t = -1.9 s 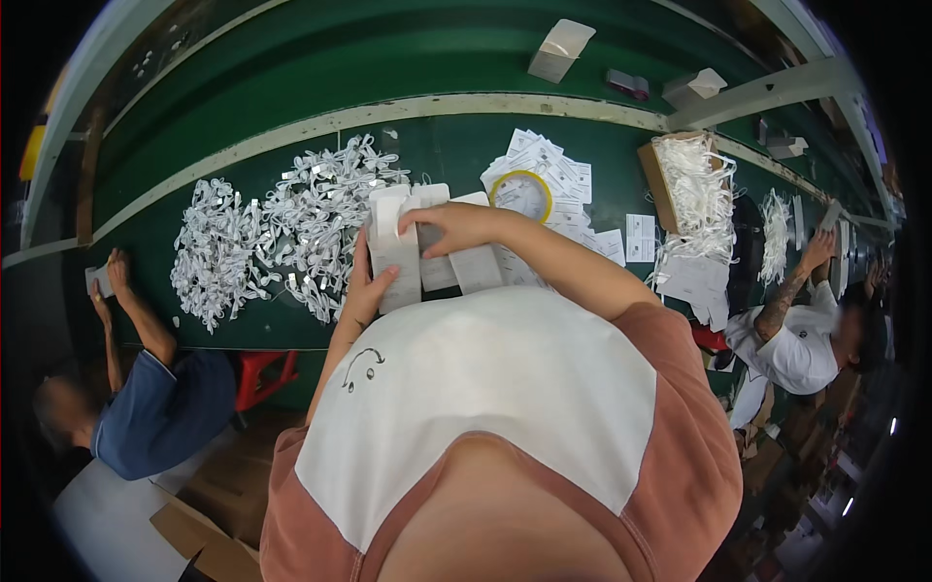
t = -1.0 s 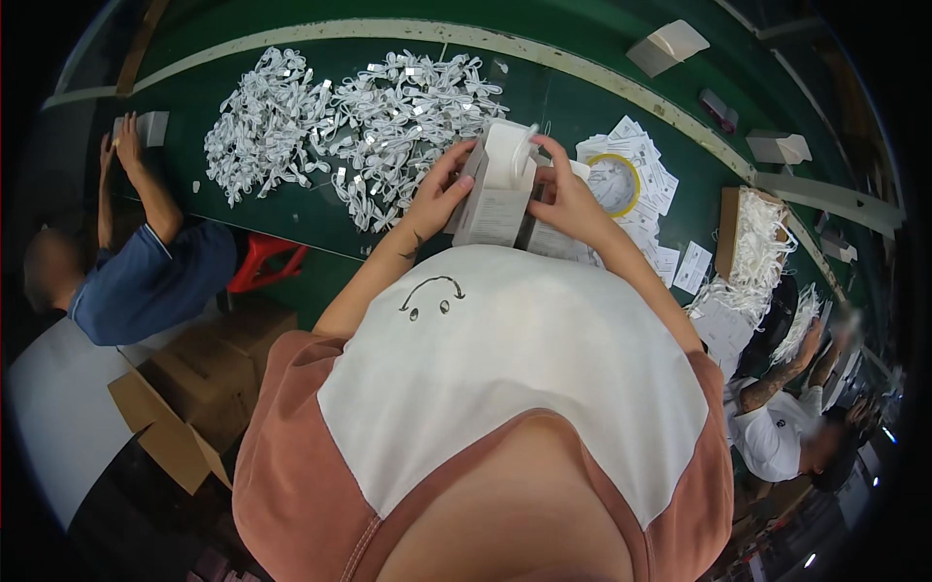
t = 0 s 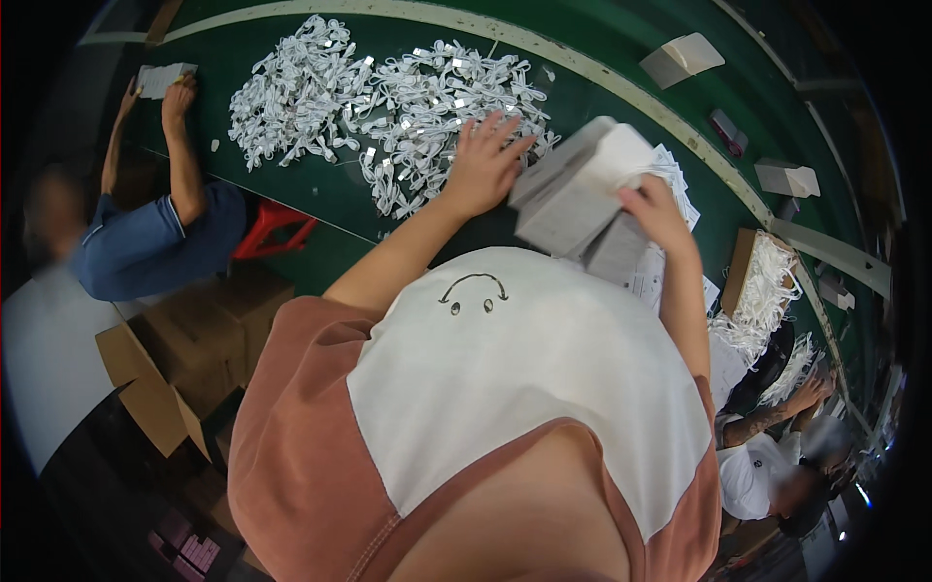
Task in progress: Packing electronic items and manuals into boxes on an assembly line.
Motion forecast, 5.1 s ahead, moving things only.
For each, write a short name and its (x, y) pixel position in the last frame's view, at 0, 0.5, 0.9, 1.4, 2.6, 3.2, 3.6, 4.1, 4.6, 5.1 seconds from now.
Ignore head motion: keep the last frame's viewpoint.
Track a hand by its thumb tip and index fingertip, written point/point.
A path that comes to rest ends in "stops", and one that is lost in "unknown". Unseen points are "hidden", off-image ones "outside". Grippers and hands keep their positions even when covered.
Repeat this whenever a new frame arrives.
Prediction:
white carton with open flap: (582, 196) (649, 207) (636, 189) (634, 192) (440, 135) stops
white carton with open flap: (561, 157) (625, 172) (611, 159) (615, 153) (484, 83) stops
white carton with open flap: (617, 250) (656, 269) (645, 255) (646, 256) (529, 171) stops
white carton with open flap: hidden hidden hidden hidden (493, 149) (508, 138) stops
pile of coiled white cables: (444, 119) (394, 105) (375, 103) (366, 82) stops
white carton with open flap: (681, 60) (681, 60) (681, 60) (681, 60) (681, 60) outside (694, 122) (690, 163) (671, 146) (703, 158)
grey and pink handheld fan: (727, 131) (727, 131) (727, 131) (727, 131) (727, 131) (665, 54) (746, 143) (709, 177) (677, 148) (704, 159)
white paper manual: hidden hidden hidden hidden hidden hidden hidden (666, 192) (695, 197) (686, 143)
left hand: (522, 165)/(528, 138) (450, 122)/(460, 101) (551, 178)/(568, 148) (456, 101)/(455, 80) (479, 32)/outside (562, 30)/outside (621, 138)/(631, 93) (573, 141)/(562, 94) (603, 141)/(606, 102) (612, 147)/(628, 93)
right hand: (611, 193)/(611, 191) (690, 206)/(675, 205) (672, 198)/(665, 194) (667, 205)/(663, 195) (477, 127)/(499, 90) (637, 83)/(653, 54) (653, 115)/(712, 118) (662, 189)/(671, 183) (710, 205)/(705, 191) (684, 147)/(694, 135)

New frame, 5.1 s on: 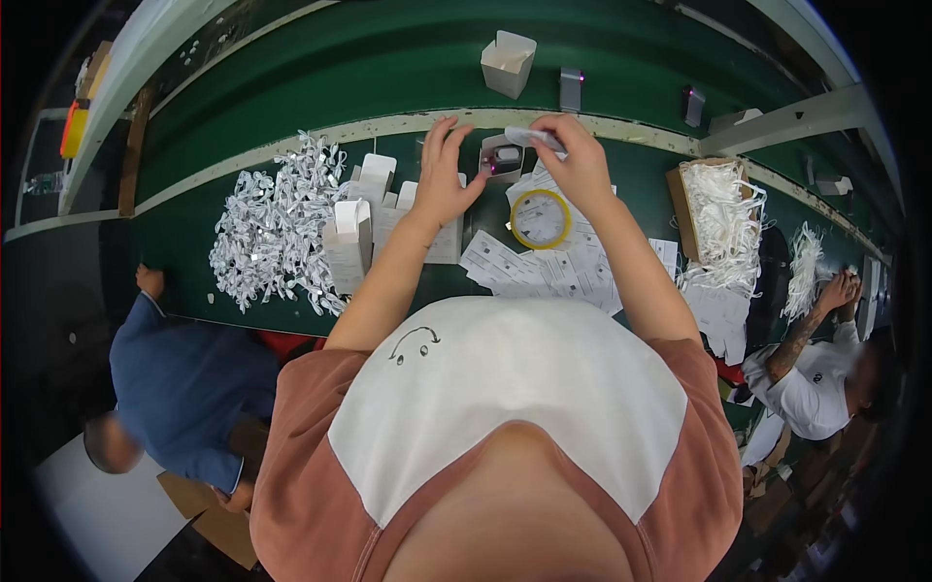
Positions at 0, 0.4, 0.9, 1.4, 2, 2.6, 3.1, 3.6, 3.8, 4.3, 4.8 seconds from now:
white carton with open flap: (501, 157) (486, 154) (445, 115) (372, 56) (303, 76) stops
white carton with open flap: (508, 64) (508, 64) (508, 64) (508, 64) (495, 97) (500, 150) (503, 151) (503, 151) (503, 151) (485, 126) (436, 54)
grey and pink handheld fan: (502, 157) (478, 139) (449, 120) (367, 54) hidden hidden hidden hidden hidden hidden hidden
grey and pink handheld fan: (571, 89) (571, 89) (571, 89) (524, 83) (540, 97) (499, 155) (499, 160) (499, 160) (499, 160) (482, 134) hidden
grey and pink handheld fan: (693, 105) (693, 105) (693, 105) (693, 105) (693, 105) (693, 105) (693, 105) (693, 105) (693, 105) (693, 105) (556, 80)
white paper manual: (533, 140) (498, 147) hidden hidden hidden hidden hidden hidden hidden hidden hidden
white paper manual: hidden hidden hidden hidden hidden (582, 182) (596, 181) (507, 166) (501, 144) (482, 121) hidden
left hand: (487, 180)/(473, 128) (494, 180)/(495, 167) (443, 151)/(430, 119) (364, 83)/(347, 57) (482, 128)/(479, 92) (485, 175)/(476, 136) (455, 163)/(448, 138) (508, 188)/(497, 149) (486, 177)/(472, 120) (472, 150)/(464, 116) (433, 61)/(409, 32)
right hand: (535, 143)/(536, 128) (515, 166)/(500, 151) (522, 144)/(518, 115) (512, 118)/(514, 99) (561, 115)/(567, 101) (574, 175)/(582, 170) (604, 173)/(605, 167) (532, 182)/(523, 165) (530, 162)/(519, 145) (519, 150)/(511, 128) (544, 110)/(549, 96)

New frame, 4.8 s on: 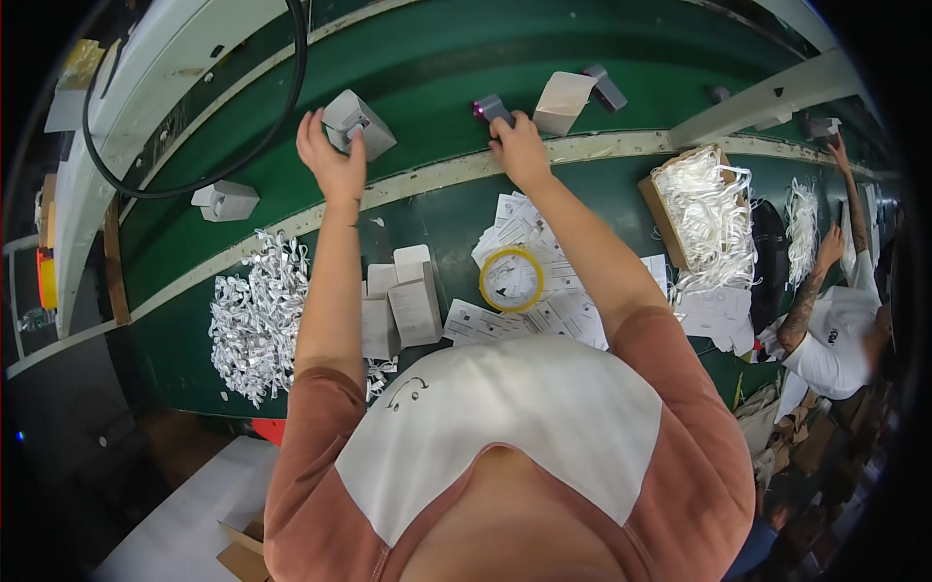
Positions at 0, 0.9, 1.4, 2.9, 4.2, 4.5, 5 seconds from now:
white carton with open flap: (357, 127) (244, 191) stops
white carton with open flap: (562, 103) (509, 123) (422, 290) (424, 214) (408, 218) (371, 177) (268, 186)
grey and pink handheld fan: (494, 112) (573, 182) (582, 262) (436, 240) hidden hidden hidden
grey and pink handheld fan: (606, 87) (606, 87) (606, 87) (606, 87) (606, 87) (421, 125) (445, 134)
white paper manual: hidden (650, 280) (650, 280) (643, 275) (404, 208) (372, 183) hidden
left hand: (357, 133)/(321, 111) (501, 155)/(483, 117) (421, 288)/(392, 253) (416, 227)/(391, 195) (425, 234)/(398, 193) (374, 197)/(350, 166) (388, 245)/(374, 220)
right hand: (492, 144)/(494, 127) (592, 187)/(577, 153) (574, 232)/(561, 184) (637, 281)/(640, 256) (428, 220)/(416, 214) (442, 138)/(449, 109) (480, 136)/(478, 119)

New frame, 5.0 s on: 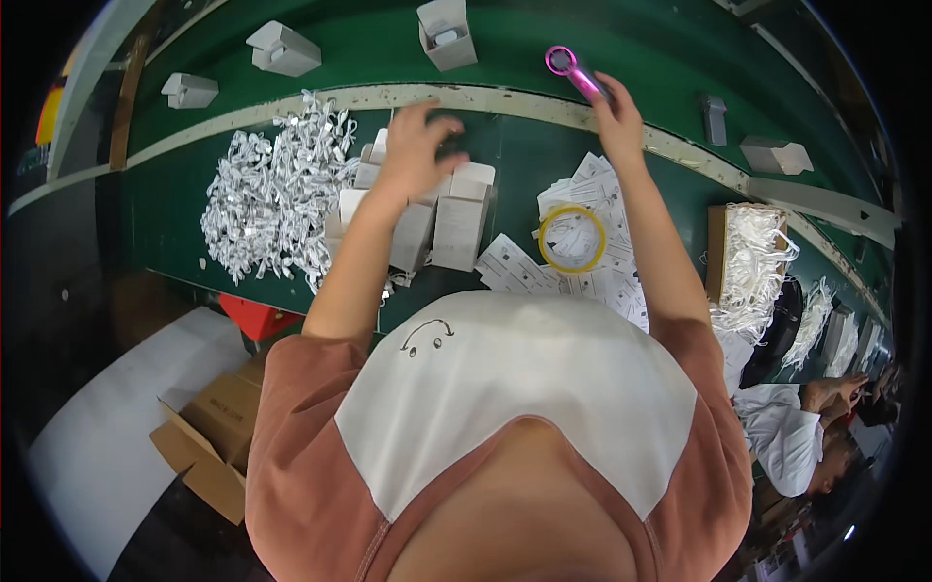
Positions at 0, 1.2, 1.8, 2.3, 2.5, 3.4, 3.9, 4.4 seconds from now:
white carton with open flap: (462, 218) (485, 159) (491, 153) (491, 153) (491, 153) (490, 147) (457, 38) (365, 44)
grey and pink handheld fan: (577, 76) (487, 173) (489, 153) (489, 153) (489, 153) (488, 155) hidden hidden
grey and pink handheld fan: (714, 121) (714, 121) (714, 121) (714, 121) (714, 121) (714, 121) (566, 69) (652, 104)
white paper manual: hidden (614, 186) (636, 203) (519, 190) (498, 145) (494, 137) hidden hidden
left hand: (458, 154)/(455, 124) (486, 186)/(452, 119) (482, 167)/(457, 121) (518, 207)/(515, 175) (475, 163)/(446, 125) (496, 175)/(476, 128) (457, 62)/(441, 36) (613, 86)/(619, 34)
right hand: (594, 94)/(597, 78) (614, 177)/(623, 172) (656, 195)/(652, 186) (545, 200)/(537, 186) (530, 159)/(525, 146) (532, 140)/(524, 119) (581, 94)/(599, 78) (683, 129)/(706, 123)

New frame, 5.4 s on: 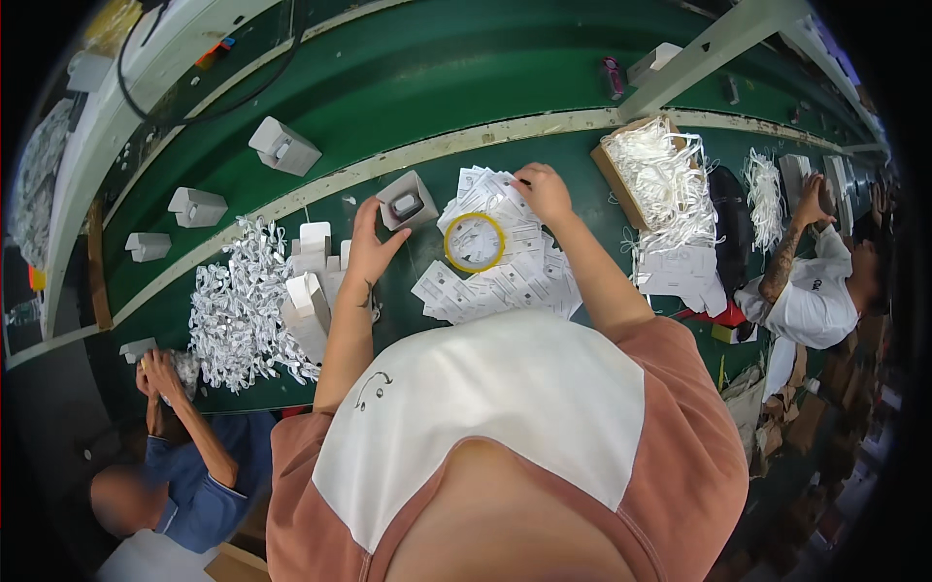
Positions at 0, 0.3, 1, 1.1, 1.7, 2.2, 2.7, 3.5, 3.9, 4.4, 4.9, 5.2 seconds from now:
white carton with open flap: (406, 204) (406, 199) (406, 199) (406, 199) (418, 185) (373, 119) (330, 123) stops
white carton with open flap: (654, 64) (654, 64) (654, 64) (654, 64) (654, 64) (654, 64) (585, 51) (429, 215) (408, 226) (384, 229) (379, 227) (375, 226)
grey and pink handheld fan: (613, 79) (613, 79) (613, 79) (613, 79) (613, 79) (550, 79) (566, 101) (484, 195) (418, 228) (385, 241) hidden hidden
white paper manual: (505, 192) (533, 183) (421, 205) (405, 198) (415, 185) (369, 121) (348, 111) hidden hidden hidden hidden hidden
white paper manual: hidden hidden hidden hidden hidden hidden hidden hidden (520, 188) (532, 181) (494, 214) (415, 235)
left hand: (404, 234)/(380, 202) (363, 226)/(348, 206) (412, 231)/(375, 190) (406, 229)/(371, 182) (417, 217)/(399, 182) (372, 147)/(352, 120) (332, 143)/(312, 126) (446, 236)/(433, 181) (415, 242)/(396, 196) (383, 239)/(366, 204) (400, 221)/(392, 193) (420, 249)/(408, 227)
right hand: (513, 185)/(516, 180) (549, 175)/(545, 170) (439, 207)/(430, 196) (430, 199)/(415, 191) (432, 200)/(418, 188) (537, 100)/(560, 83) (572, 85)/(591, 65) (508, 190)/(509, 150) (516, 174)/(516, 161) (546, 173)/(549, 167) (521, 194)/(499, 194) (448, 227)/(435, 218)

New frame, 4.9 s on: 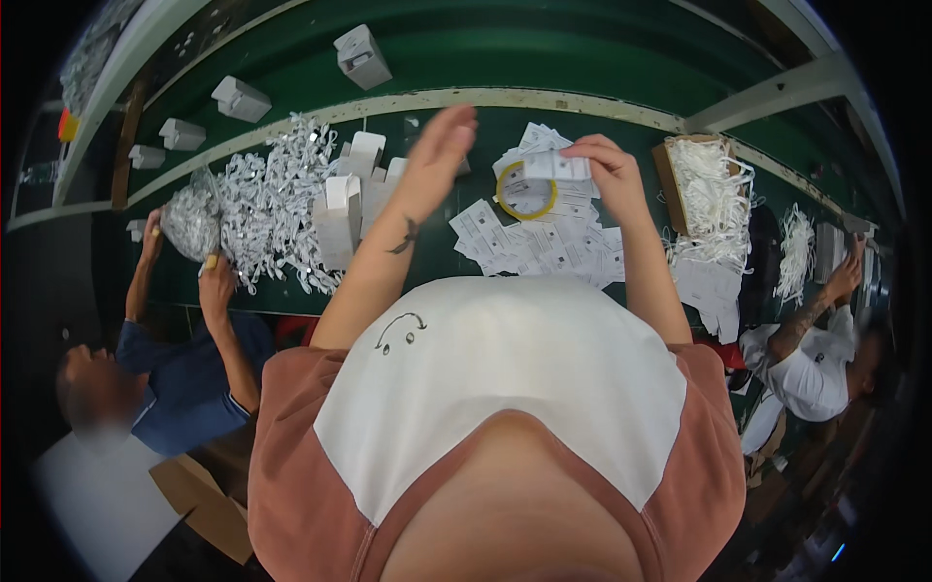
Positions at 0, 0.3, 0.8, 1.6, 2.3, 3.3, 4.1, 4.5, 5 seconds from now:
white carton with open flap: (338, 221) (338, 221) (338, 221) (338, 221) (338, 221) (350, 238) (462, 220) (467, 154) (463, 137)
white carton with open flap: (443, 146) (441, 143) (437, 156) (447, 153) (445, 111) (349, 52) stops
grey and pink handheld fan: hidden hidden hidden (679, 75) (679, 75) (616, 92) (479, 185) (471, 156) (470, 136)
white paper manual: (556, 167) (478, 162) (440, 150) (452, 146) (442, 123) hidden hidden hidden hidden
left hand: (472, 140)/(469, 115) (478, 177)/(472, 154) (444, 184)/(428, 135) (452, 182)/(440, 142) (438, 138)/(425, 106) (356, 224)/(320, 210) (472, 234)/(455, 156) (470, 182)/(458, 140) (462, 156)/(446, 119)
right hand: (587, 157)/(567, 150) (513, 162)/(502, 151) (459, 155)/(449, 144) (475, 147)/(467, 139) (491, 126)/(485, 100) (621, 101)/(633, 89) (481, 192)/(492, 157) (563, 141)/(568, 128) (572, 153)/(575, 150)

